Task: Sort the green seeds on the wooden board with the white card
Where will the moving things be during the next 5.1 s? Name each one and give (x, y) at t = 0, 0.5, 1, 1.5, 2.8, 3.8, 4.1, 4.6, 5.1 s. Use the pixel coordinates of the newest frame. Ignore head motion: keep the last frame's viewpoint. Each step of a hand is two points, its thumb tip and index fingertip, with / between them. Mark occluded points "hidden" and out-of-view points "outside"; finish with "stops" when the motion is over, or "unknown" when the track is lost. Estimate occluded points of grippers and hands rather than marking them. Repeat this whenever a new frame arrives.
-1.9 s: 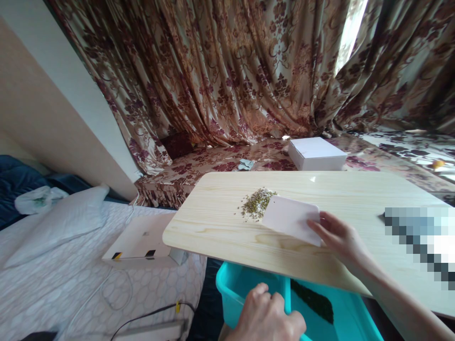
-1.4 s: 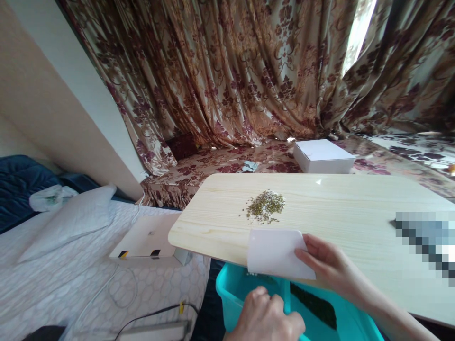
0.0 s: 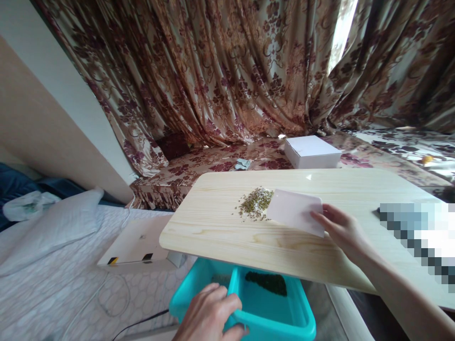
white plastic card: (296, 212) (298, 213) (299, 213) (299, 216) (290, 240) (293, 209) (292, 211) (294, 215) (289, 216)
turquoise two-compartment tub: (242, 303) (240, 295) (240, 294) (240, 295) (239, 300) stops
left hand: (234, 331)/(236, 319) (236, 319)/(236, 310) (238, 316)/(235, 311) (234, 320)/(235, 310) (234, 327)/(235, 316) (233, 327)/(235, 317) (233, 327)/(235, 315) (232, 324)/(234, 314) (230, 324)/(234, 314)
right hand: (309, 210)/(309, 210) (312, 211)/(312, 209) (310, 211)/(311, 209) (314, 214)/(313, 212) (307, 234)/(305, 233) (308, 208)/(307, 208) (306, 210)/(306, 210) (308, 214)/(308, 213) (302, 214)/(303, 213)

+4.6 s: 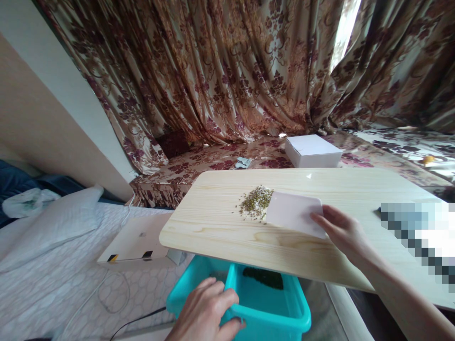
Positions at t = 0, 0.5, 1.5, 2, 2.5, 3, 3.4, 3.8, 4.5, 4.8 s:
white plastic card: (295, 214) (291, 214) (286, 228) (297, 217) (292, 216) (297, 207) (293, 205) (291, 209) (293, 214) (293, 215)
right hand: (309, 213)/(309, 212) (304, 213)/(304, 212) (300, 224)/(299, 225) (313, 216)/(312, 213) (308, 214)/(308, 215) (309, 206)/(309, 207) (304, 204)/(305, 204) (304, 206)/(304, 206) (307, 211)/(307, 210) (307, 212)/(306, 211)

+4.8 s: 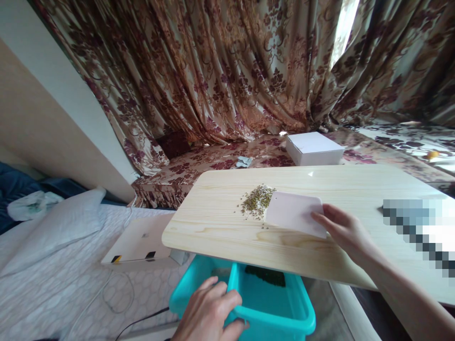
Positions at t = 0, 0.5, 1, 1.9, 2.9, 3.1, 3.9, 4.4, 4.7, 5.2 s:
white plastic card: (296, 214) (283, 228) (294, 208) (287, 209) (284, 210) (282, 212) (279, 208) (284, 211) (277, 214) (270, 209)
turquoise two-compartment tub: (242, 298) (238, 297) (239, 297) (240, 298) (239, 296) (239, 296) (238, 296) (234, 294) (229, 293) (224, 293)
left hand: (234, 321)/(237, 312) (233, 321)/(235, 311) (233, 323)/(235, 311) (233, 321)/(236, 311) (233, 320)/(235, 310) (233, 322)/(235, 310) (234, 321)/(235, 308) (232, 326)/(230, 310) (226, 321)/(226, 306) (228, 324)/(222, 310)
right hand: (310, 211)/(309, 209) (297, 225)/(294, 226) (308, 207)/(307, 205) (299, 207)/(298, 206) (296, 209)/(297, 210) (295, 210)/(297, 211) (291, 208)/(291, 207) (297, 211)/(300, 213) (289, 214)/(291, 215) (282, 208)/(285, 208)

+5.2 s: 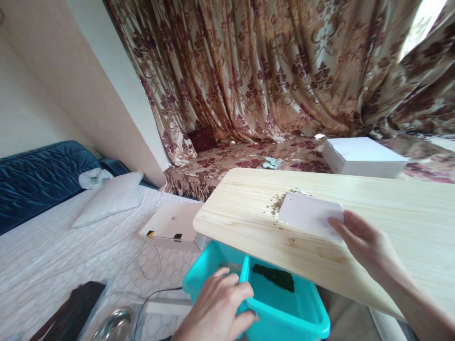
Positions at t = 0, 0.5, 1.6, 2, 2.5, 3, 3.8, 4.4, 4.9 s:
white plastic card: (311, 217) (309, 218) (302, 220) (301, 230) (329, 239) (362, 227) (333, 227) (320, 255) (346, 203)
turquoise two-compartment tub: (252, 291) (253, 292) (251, 291) (254, 293) (271, 308) (327, 332) (319, 321) (310, 318) (278, 300)
left hand: (255, 322)/(250, 306) (251, 318)/(251, 307) (246, 312)/(249, 307) (250, 315)/(252, 310) outside/(268, 322) outside outside outside/(307, 337) (274, 327)/(272, 314)
right hand: (328, 219)/(331, 220) (326, 219)/(326, 221) (319, 219)/(315, 219) (320, 231)/(315, 230) (353, 241)/(352, 238) (385, 232)/(383, 228) (352, 230)/(353, 230) (345, 255)/(344, 254) (362, 206)/(364, 206)

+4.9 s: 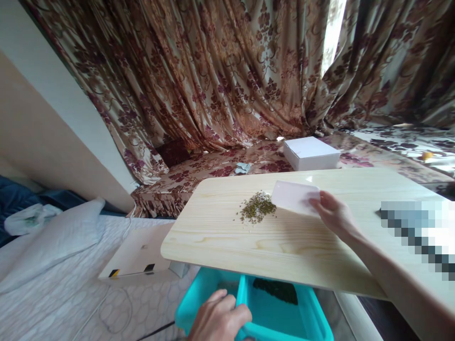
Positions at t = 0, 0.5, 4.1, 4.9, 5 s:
white plastic card: (296, 198) (293, 207) hidden (325, 225) (325, 228)
turquoise two-compartment tub: (251, 309) (252, 309) (266, 314) (266, 319) (266, 320)
pile of green seeds: (257, 207) (258, 209) (267, 215) stops
left hand: (249, 340)/(247, 326) outside/(248, 324) outside/(259, 326) outside/(260, 332) outside/(260, 331)

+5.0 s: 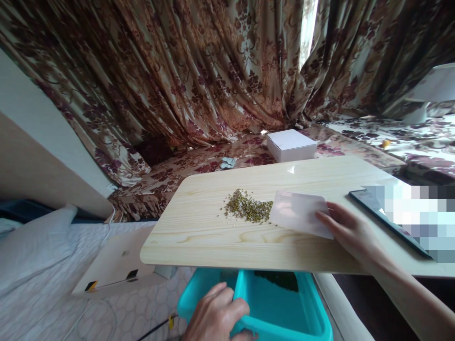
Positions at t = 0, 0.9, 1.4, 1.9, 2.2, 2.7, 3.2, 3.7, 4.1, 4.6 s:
white plastic card: (301, 213) (300, 215) (295, 216) (292, 217) (287, 220) (288, 255) (301, 213) (300, 212) (296, 213) (301, 222)
turquoise two-compartment tub: (250, 307) (243, 305) stops
left hand: (249, 338)/(243, 319) (234, 325)/(237, 317) (228, 326)/(233, 317) (231, 329)/(233, 317) (232, 331)/(233, 317) (233, 331)/(233, 318) (232, 329)/(234, 317) (236, 327)/(235, 317) (232, 328)/(234, 318) (242, 332)/(237, 318)
right hand: (316, 211)/(316, 206) (315, 215)/(317, 211) (309, 215)/(312, 212) (305, 217)/(308, 213) (301, 219)/(304, 216) (307, 244)/(303, 238) (316, 213)/(319, 208) (315, 213)/(316, 208) (311, 213)/(313, 208) (316, 222)/(320, 216)

